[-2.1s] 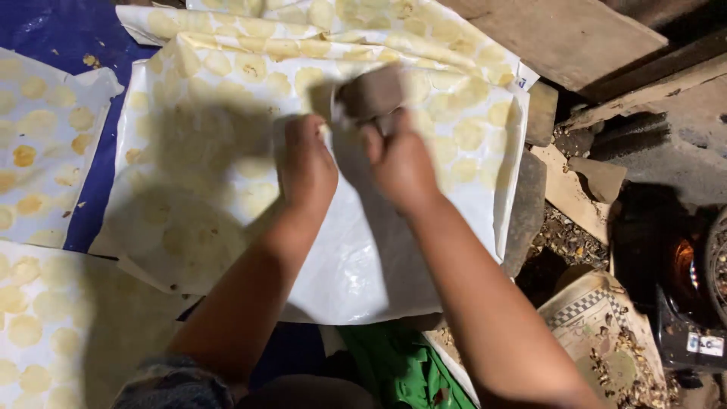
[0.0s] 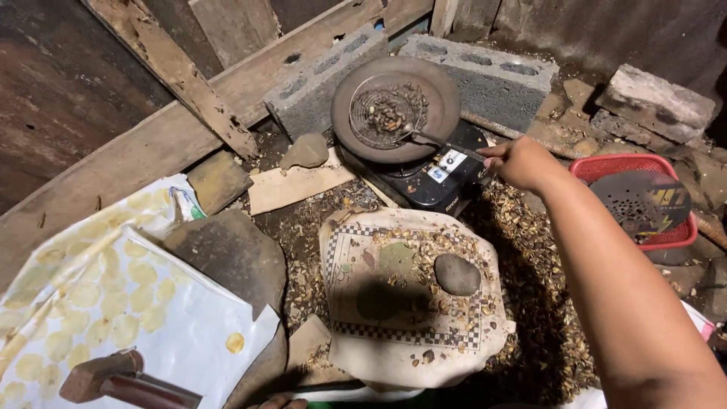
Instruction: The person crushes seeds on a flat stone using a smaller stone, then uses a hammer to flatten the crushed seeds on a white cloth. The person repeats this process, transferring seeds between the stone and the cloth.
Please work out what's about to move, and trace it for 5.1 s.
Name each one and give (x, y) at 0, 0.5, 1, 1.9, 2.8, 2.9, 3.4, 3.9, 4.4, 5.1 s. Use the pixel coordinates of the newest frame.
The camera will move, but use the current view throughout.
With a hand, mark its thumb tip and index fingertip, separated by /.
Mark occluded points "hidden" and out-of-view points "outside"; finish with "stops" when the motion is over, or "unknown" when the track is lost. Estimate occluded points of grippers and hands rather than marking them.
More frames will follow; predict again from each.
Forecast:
small round gray stone: (457, 274) (457, 274) hidden hidden (395, 284) (387, 295) (366, 305) (378, 296) (373, 302) (369, 310)
long-handled wire strainer: (411, 132) (299, 241) stops
handful of roasted seeds: (386, 116) (386, 116) (371, 120) (385, 125) (374, 297) (370, 300) (364, 307) (356, 315) (358, 305) (367, 302)
right hand: (485, 164)/(479, 157) (405, 126)/(408, 120) (365, 136)/(374, 120) (385, 136)/(385, 129) (406, 293)/(401, 265) (399, 294)/(396, 274) (382, 308)/(379, 276) (384, 293)/(390, 271) (388, 308)/(386, 278) (388, 317)/(386, 288)

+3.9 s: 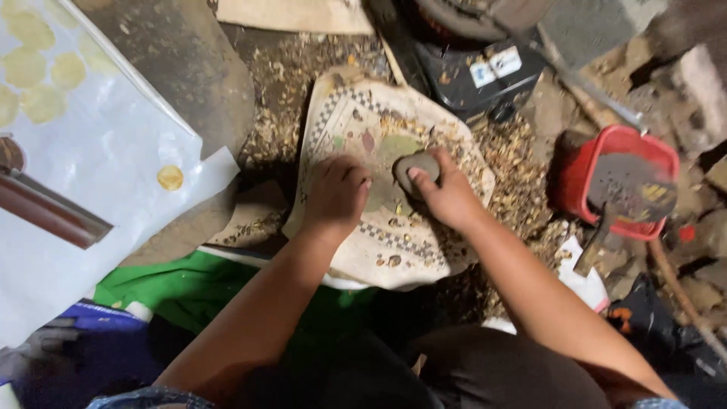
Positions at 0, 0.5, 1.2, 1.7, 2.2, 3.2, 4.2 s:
small round gray stone: (417, 172) (413, 175) (403, 181) (406, 167) (405, 174) (405, 164) (376, 173)
left hand: (369, 185)/(362, 181) (369, 179)/(371, 165) (375, 182)/(375, 170) (369, 178)/(370, 168) (373, 181)/(372, 170) (358, 175)/(357, 167) (358, 176)/(358, 160)
right hand: (410, 173)/(421, 153) (409, 188)/(418, 158) (404, 197)/(410, 168) (404, 181)/(415, 152) (407, 189)/(411, 160) (404, 183)/(411, 149) (380, 192)/(382, 156)

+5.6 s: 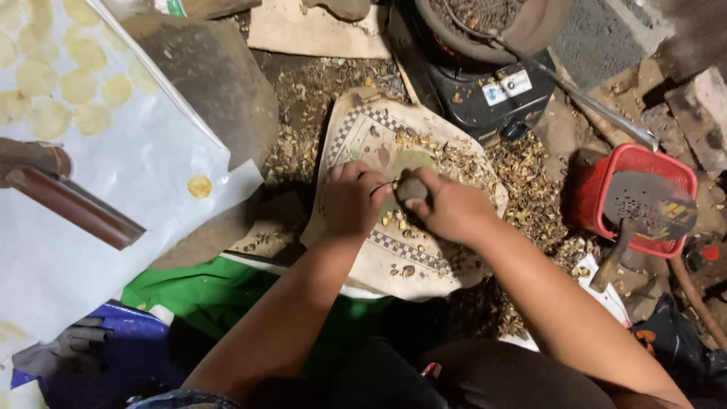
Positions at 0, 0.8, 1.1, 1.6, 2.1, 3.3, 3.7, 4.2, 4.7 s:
small round gray stone: (412, 190) (414, 168) (412, 164) (412, 161) (405, 185) (395, 173) (408, 165) (392, 174) (392, 177)
handful of roasted seeds: (390, 185) (402, 212) stops
left hand: (386, 191)/(382, 182) (380, 188)/(385, 181) (373, 187)/(374, 175) (378, 187)/(375, 175) (386, 180)/(382, 177) (380, 191)/(372, 172) (366, 183)/(367, 175) (374, 188)/(372, 176) (368, 183)/(373, 159)
right hand: (416, 209)/(416, 181) (412, 183)/(420, 151) (411, 177)/(418, 154) (410, 172)/(418, 149) (404, 203)/(401, 179) (394, 186)/(401, 153) (409, 176)/(422, 157) (393, 189)/(399, 154) (396, 194)/(402, 170)

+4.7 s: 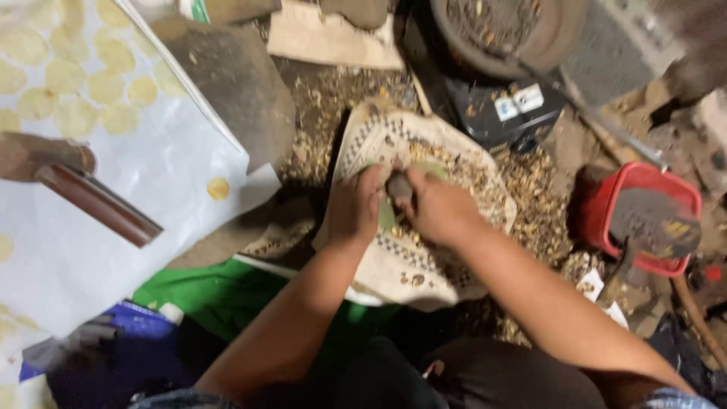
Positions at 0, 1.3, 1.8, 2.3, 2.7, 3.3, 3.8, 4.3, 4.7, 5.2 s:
small round gray stone: (399, 186) (430, 169) (435, 170) (435, 170) (435, 170) (435, 170) (418, 169) (397, 172) (395, 176) (413, 156)
left hand: (375, 192)/(380, 169) (375, 215)/(381, 172) (384, 215)/(381, 190) (443, 256)/(440, 248) (427, 262)/(427, 251) (439, 261)/(435, 248) (369, 178)/(372, 172) (376, 186)/(374, 170) (374, 190)/(373, 171) (377, 189)/(380, 171)
right hand: (402, 204)/(408, 180) (439, 192)/(423, 160) (427, 232)/(430, 220) (428, 239)/(430, 255) (434, 246)/(438, 263) (435, 232)/(416, 245) (414, 194)/(408, 161) (387, 175)/(399, 159) (392, 186)/(402, 164) (410, 171)/(416, 142)

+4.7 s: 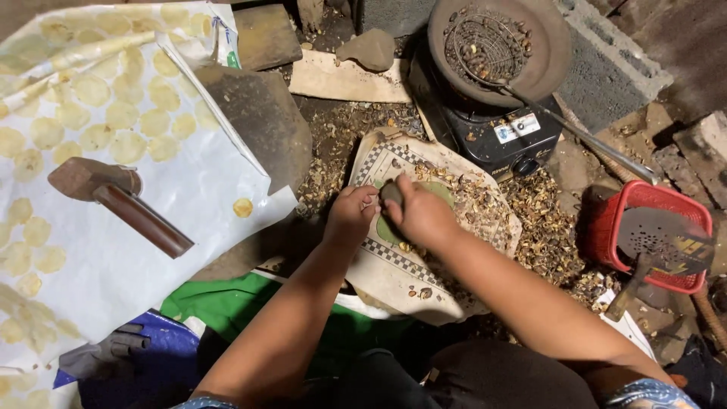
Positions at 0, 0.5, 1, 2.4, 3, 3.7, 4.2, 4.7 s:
small round gray stone: (392, 195) (406, 178) (423, 180) stops
handful of roasted seeds: (419, 237) (419, 237) (419, 237) (419, 237) (419, 237) (369, 222) (390, 231) (377, 212)
left hand: (378, 211)/(376, 194) (380, 210)/(382, 194) (385, 204)/(380, 198) (414, 235)/(411, 232) (390, 227)/(379, 229) (365, 202)/(371, 201) (385, 208)/(391, 214) (364, 193)/(374, 194)
right hand: (391, 206)/(400, 186) (407, 191)/(412, 165) (453, 196)/(454, 193) (441, 230)/(445, 231) (434, 242)/(431, 240) (410, 238)/(409, 230) (433, 217)/(432, 215) (443, 212)/(441, 216)

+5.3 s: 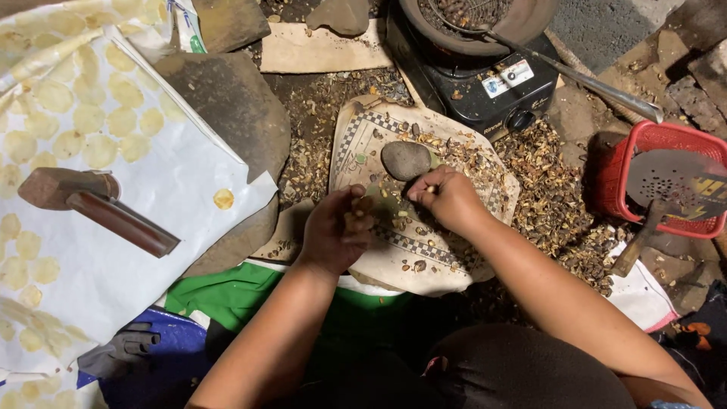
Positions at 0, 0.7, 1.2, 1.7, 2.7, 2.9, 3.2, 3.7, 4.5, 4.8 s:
metal hammer with brown handle: (95, 204) (95, 204) (95, 204) (95, 177) (180, 138) (163, 110) (159, 130) (190, 146) (174, 136) (152, 135)
handful of roasted seeds: (360, 212) (366, 252) outside hidden hidden hidden hidden hidden hidden (102, 198)
left hand: (348, 188)/(359, 191) (393, 211)/(395, 222) outside (128, 178)/(126, 171) (159, 165)/(133, 144) (141, 169)/(136, 159) (164, 167)/(152, 152) (149, 176)/(99, 153) (112, 176)/(109, 168) (158, 175)/(156, 164)
right hand: (417, 197)/(414, 193) (413, 225)/(414, 205) (232, 164)/(229, 138) (135, 197)/(159, 180) (209, 162)/(232, 145) (193, 134)/(222, 115) (192, 148)/(221, 136) (217, 157)/(243, 134) (208, 150)/(232, 132) (186, 155)/(216, 128)

